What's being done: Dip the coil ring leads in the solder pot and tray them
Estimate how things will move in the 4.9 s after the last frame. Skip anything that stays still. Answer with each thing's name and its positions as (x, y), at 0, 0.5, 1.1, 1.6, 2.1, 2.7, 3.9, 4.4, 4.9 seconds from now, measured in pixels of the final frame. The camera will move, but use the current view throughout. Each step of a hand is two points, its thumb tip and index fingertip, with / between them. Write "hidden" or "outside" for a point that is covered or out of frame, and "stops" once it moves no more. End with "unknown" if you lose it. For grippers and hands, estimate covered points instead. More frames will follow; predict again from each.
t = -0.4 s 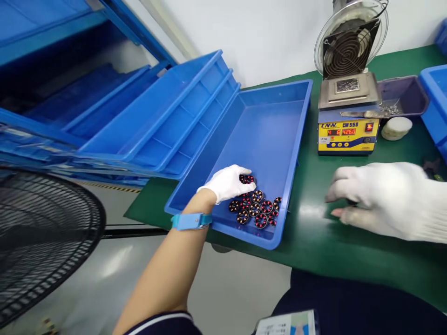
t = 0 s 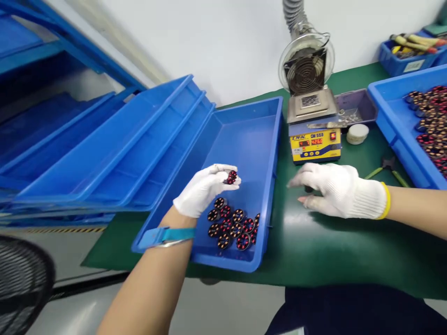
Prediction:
black coil ring with red windings: (230, 177) (302, 169) (304, 168) (308, 157) (306, 155) (305, 156) (314, 73) (301, 88) (287, 103)
left hand: (236, 175)/(242, 173) (303, 161)/(306, 147) (311, 181)/(300, 137) (300, 169)/(297, 174) (286, 152)/(285, 156) (314, 166)/(303, 172) (327, 201)/(317, 208) (326, 208)/(318, 209) (302, 155)/(294, 146)
right hand: (302, 199)/(290, 184) (308, 167)/(313, 167) (313, 170)/(300, 156) (313, 158)/(306, 143) (308, 156)/(305, 146) (307, 157)/(303, 146) (320, 82)/(312, 71) (317, 86)/(305, 79) (288, 102)/(287, 92)

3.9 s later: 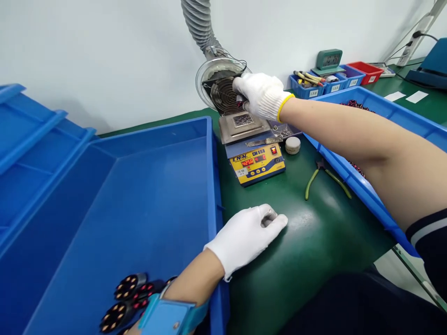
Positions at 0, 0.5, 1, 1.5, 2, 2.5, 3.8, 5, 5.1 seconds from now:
black coil ring with red windings: (241, 98) (231, 111) (218, 128) (235, 172) (241, 135) (245, 111) hidden hidden hidden
left hand: (286, 219)/(279, 229) (288, 226)/(281, 229) (248, 180)/(237, 171) (242, 178)/(232, 170) (253, 182)/(247, 174) (255, 183)/(250, 177) (256, 181)/(249, 179) (157, 273)/(145, 281) (154, 263)/(144, 276)
right hand: (249, 105)/(239, 96) (247, 109)/(234, 103) (219, 126)/(215, 116) (228, 169)/(226, 169) unknown

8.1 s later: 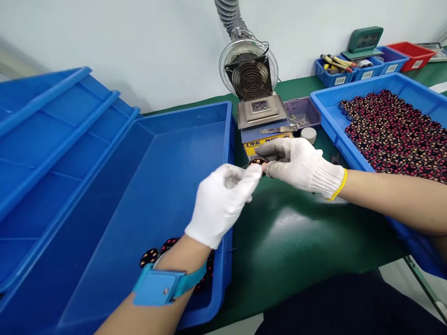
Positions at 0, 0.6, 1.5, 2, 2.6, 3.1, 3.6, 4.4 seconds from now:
black coil ring with copper windings: (257, 165) (257, 166) hidden hidden (228, 136) (246, 145) (264, 83) hidden
left hand: (253, 170)/(248, 181) (255, 177)/(249, 197) (287, 208)/(282, 212) (289, 213)/(286, 213) (248, 162)/(242, 154) (253, 164)/(250, 162) (259, 168)/(260, 166) (263, 168)/(262, 168)
right hand: (260, 167)/(253, 153) (261, 168)/(251, 152) (262, 86)/(251, 77) (263, 94)/(253, 87) (229, 135)/(224, 118) (247, 141)/(242, 141) (262, 93)/(264, 87) (262, 91)/(266, 85)

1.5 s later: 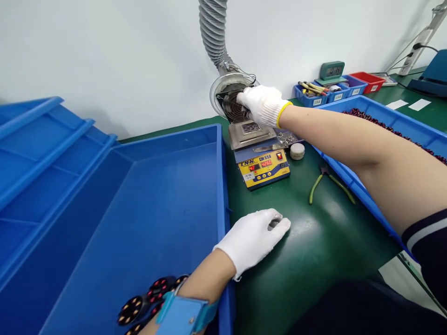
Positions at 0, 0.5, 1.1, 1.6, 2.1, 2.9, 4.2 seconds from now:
black coil ring with copper windings: hidden hidden (227, 157) (245, 164) (254, 107) hidden hidden
left hand: (289, 221)/(284, 226) (292, 226)/(288, 227) (249, 180)/(241, 173) (254, 181)/(250, 180) (261, 184)/(258, 183) (264, 184)/(261, 185) (267, 187)/(263, 189)
right hand: (254, 111)/(243, 103) (255, 117)/(244, 111) (228, 156)/(222, 141) (245, 160)/(240, 161) (254, 116)/(255, 111) (253, 114)/(256, 109) (255, 116)/(263, 114)

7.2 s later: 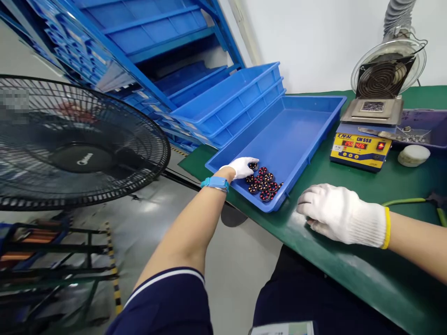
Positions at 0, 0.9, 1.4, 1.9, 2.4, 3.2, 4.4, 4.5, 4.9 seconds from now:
black coil ring with red and copper windings: (253, 166) (336, 144) (337, 150) (344, 145) (349, 140) (347, 140) (349, 132) (350, 130) (359, 126)
left hand: (258, 160)/(257, 160) (341, 142)/(327, 151) (346, 141)/(335, 154) (344, 158)/(350, 122) (340, 162)/(331, 167) (353, 156)/(337, 148) (339, 140)/(340, 144) (331, 125)/(332, 135) (344, 137)/(335, 151)
right hand: (311, 222)/(305, 217) (343, 147)/(338, 145) (351, 148)/(350, 138) (350, 149)/(344, 133) (354, 140)/(355, 128) (350, 142)/(349, 132) (350, 137)/(351, 123) (352, 135)/(353, 122) (363, 131)/(364, 116)

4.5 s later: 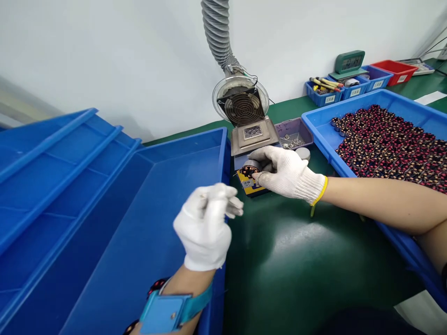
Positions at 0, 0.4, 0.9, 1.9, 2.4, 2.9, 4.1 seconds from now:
black coil ring with red and copper windings: (249, 170) (255, 163) (251, 144) (244, 112) (234, 174) (246, 150) (255, 103)
left hand: (221, 186)/(233, 191) (248, 184)/(249, 200) (281, 222)/(274, 228) (263, 188)/(261, 182) (236, 181)/(233, 168) (252, 183)/(248, 175) (280, 221)/(275, 208)
right hand: (255, 175)/(247, 160) (262, 166)/(253, 151) (252, 115)/(245, 107) (245, 117)/(245, 110) (233, 184)/(227, 165) (244, 150)/(243, 149) (251, 116)/(256, 110)

